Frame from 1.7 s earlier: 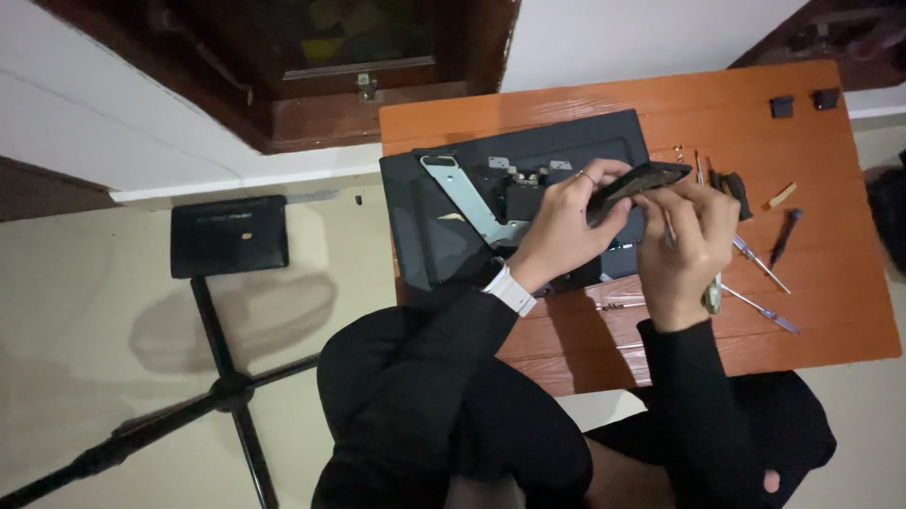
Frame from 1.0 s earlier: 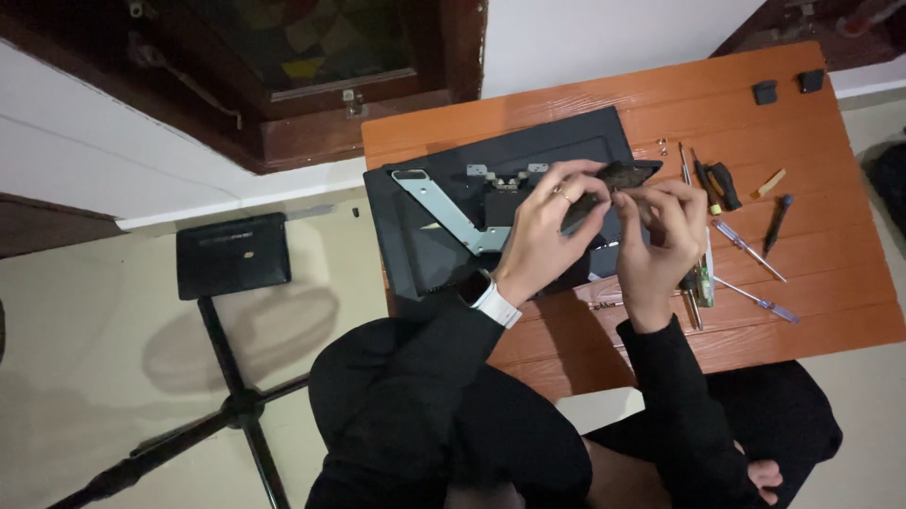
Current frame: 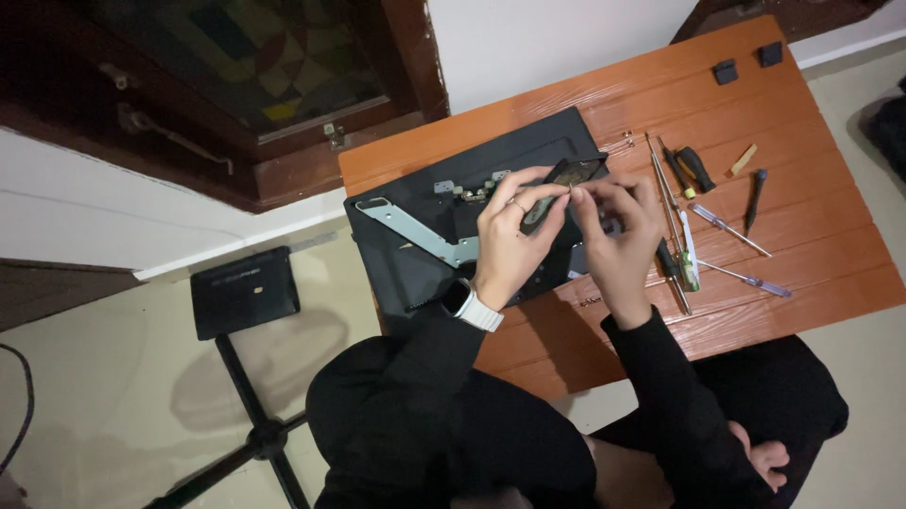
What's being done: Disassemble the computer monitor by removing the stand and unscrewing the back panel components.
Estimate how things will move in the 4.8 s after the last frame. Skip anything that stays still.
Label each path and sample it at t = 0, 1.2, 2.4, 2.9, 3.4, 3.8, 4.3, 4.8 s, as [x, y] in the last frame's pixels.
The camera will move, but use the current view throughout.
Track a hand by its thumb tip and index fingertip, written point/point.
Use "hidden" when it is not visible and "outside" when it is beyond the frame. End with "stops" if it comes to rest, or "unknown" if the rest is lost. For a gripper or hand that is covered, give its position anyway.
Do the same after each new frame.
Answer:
V-shaped monitor stand: [469, 247] [468, 246] [468, 255] [455, 259] [454, 257] [447, 263] [451, 248] [451, 248]
left hand: [564, 198]/[567, 187] [564, 188]/[566, 183] [556, 195]/[560, 193] [541, 178]/[542, 175] [538, 179]/[540, 176] [533, 195]/[529, 184] [536, 280]/[537, 272] [553, 277]/[547, 268]
right hand: [575, 186]/[581, 182] [571, 184]/[575, 183] outside/[589, 500] outside outside outside outside outside

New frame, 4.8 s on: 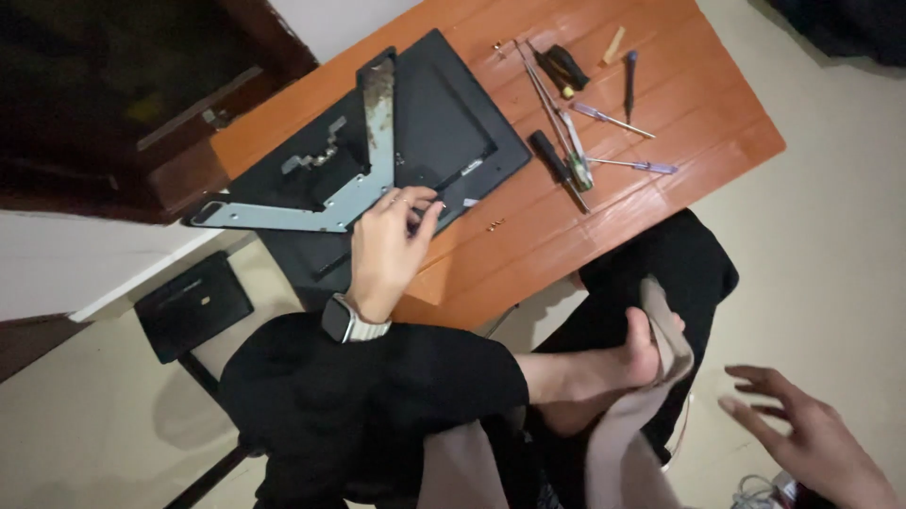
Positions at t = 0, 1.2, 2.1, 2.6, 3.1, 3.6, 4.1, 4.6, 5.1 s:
left hand: [437, 206]/[433, 199] [420, 180]/[424, 177] [427, 173]/[429, 169] [380, 161]/[383, 158] [388, 177]/[390, 168] [384, 173]/[386, 170] [382, 185]/[381, 191] [417, 227]/[419, 222] [423, 224]/[426, 217]

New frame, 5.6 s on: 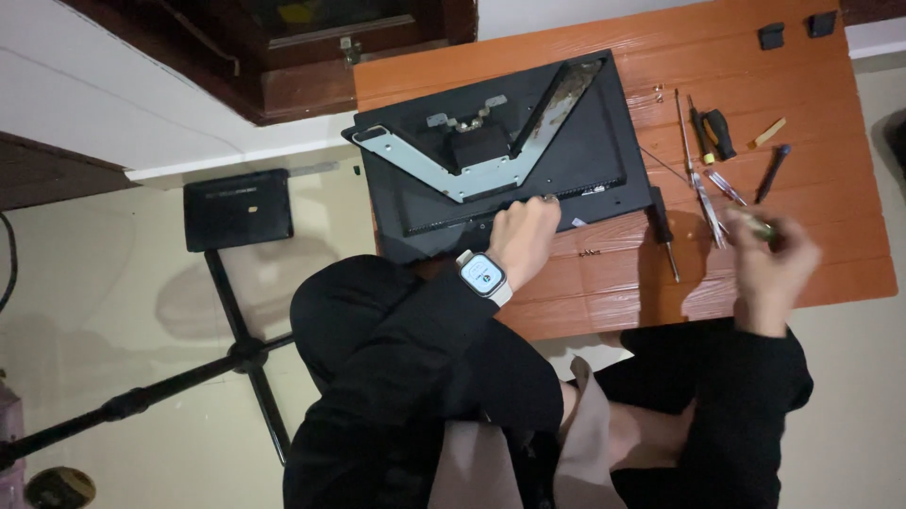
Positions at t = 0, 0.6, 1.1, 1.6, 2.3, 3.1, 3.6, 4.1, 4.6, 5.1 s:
long green-handled screwdriver: [722, 205] [684, 192] [671, 193] [667, 194] [666, 198] [670, 197] [670, 196] [672, 197] [674, 198] [697, 203]
left hand: [525, 223]/[542, 221] [526, 223]/[538, 229] [520, 225]/[538, 229] [520, 224]/[538, 227] [531, 232]/[537, 227] [540, 219]/[545, 217] [540, 216]/[538, 224] [542, 217]/[538, 223] stops
right hand: [728, 214]/[745, 213] [728, 178]/[717, 184] [711, 178]/[702, 183] [708, 176]/[699, 180] [712, 177]/[701, 185] [720, 179]/[708, 181] [719, 179]/[706, 183] [719, 182]/[703, 182] [721, 186]/[708, 182] [762, 190]/[746, 194]

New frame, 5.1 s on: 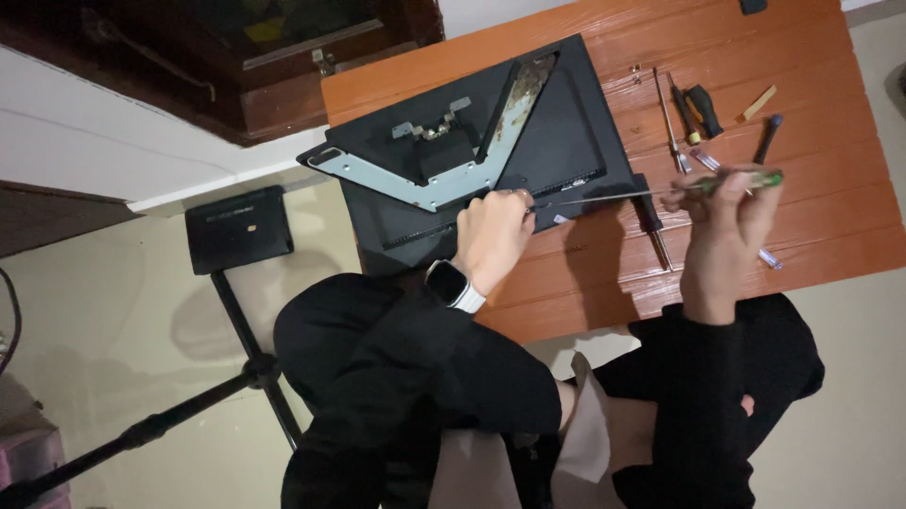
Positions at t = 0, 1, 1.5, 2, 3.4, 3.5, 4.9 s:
long green-handled screwdriver: [682, 188] [747, 198] [660, 228] [716, 212] [699, 125] [697, 126] [697, 137]
left hand: [528, 215]/[525, 206] [511, 177]/[509, 168] [521, 195]/[518, 190] [561, 201]/[544, 197] [566, 172]/[543, 167] [565, 173]/[542, 169] [560, 167]/[546, 168]
right hand: [739, 175]/[725, 178] [805, 204]/[800, 203] [689, 250]/[698, 237] [770, 218]/[767, 216] [765, 102]/[745, 114] [759, 105]/[742, 116] [756, 117]/[740, 119]

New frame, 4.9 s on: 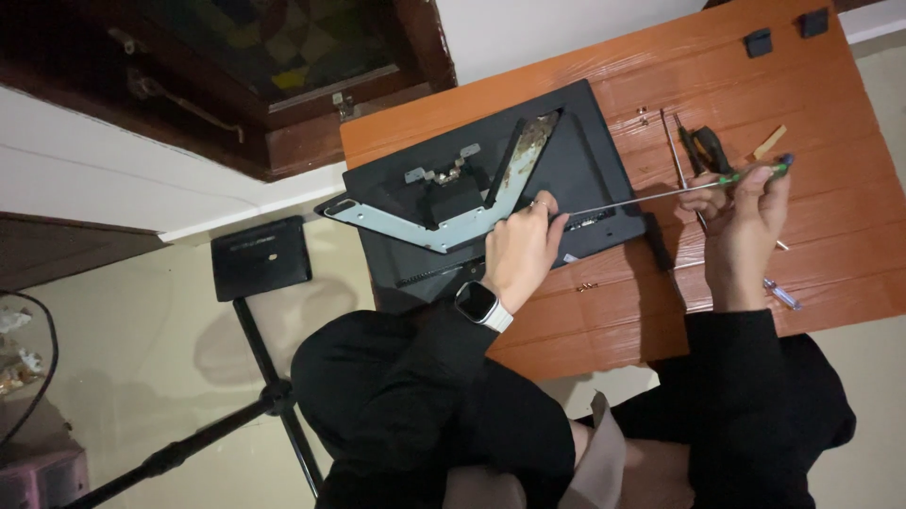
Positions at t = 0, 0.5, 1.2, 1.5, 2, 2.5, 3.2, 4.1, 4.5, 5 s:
long green-handled screwdriver: [701, 187] [699, 190] [748, 190] [723, 202] [684, 217] [673, 215] [669, 217] [646, 235] [635, 248] [638, 244]
small screw: hidden [556, 213] [594, 169] [563, 147] [532, 148] [528, 144] [528, 146] hidden hidden hidden
left hand: [562, 217]/[549, 217] [559, 218]/[558, 213] [562, 219]/[552, 221] [569, 224]/[563, 226] [524, 196]/[528, 222] [475, 181]/[509, 200] [470, 180]/[509, 201] [472, 175]/[493, 176] [492, 175]/[481, 142] [500, 177]/[487, 144]
right hand: [759, 169]/[744, 169] [757, 173]/[741, 170] [821, 191]/[797, 196] [786, 211]/[766, 213] [738, 238]/[739, 231] [724, 240]/[729, 232] [718, 239]/[725, 228] [685, 267]/[697, 255] [664, 279]/[683, 272] [672, 272]/[683, 267]

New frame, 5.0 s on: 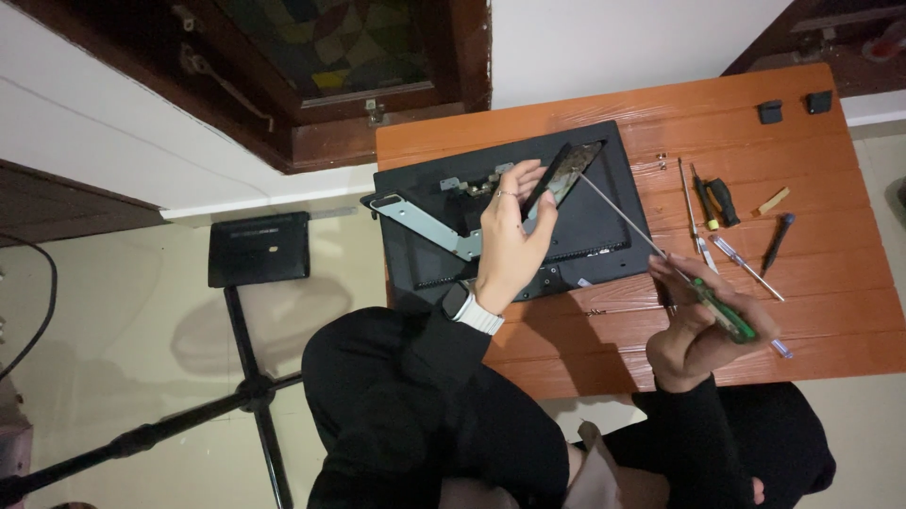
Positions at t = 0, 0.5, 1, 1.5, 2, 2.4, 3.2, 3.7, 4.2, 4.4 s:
long green-handled screwdriver: [679, 271] [678, 272] [665, 269] [667, 263] [663, 273] [659, 269] stops
left hand: [548, 196]/[538, 165] [565, 195]/[567, 173] [580, 206]/[583, 197] [564, 191]/[541, 144] [564, 182]/[549, 148] [566, 173]/[553, 151] stops
right hand: [710, 300]/[721, 296] [707, 301]/[719, 297] [677, 305]/[710, 294] [680, 302]/[708, 292] [676, 306]/[707, 299] [677, 309]/[707, 302] [679, 309]/[705, 301] [678, 306]/[705, 300] [676, 308]/[703, 302] [672, 305]/[695, 298]

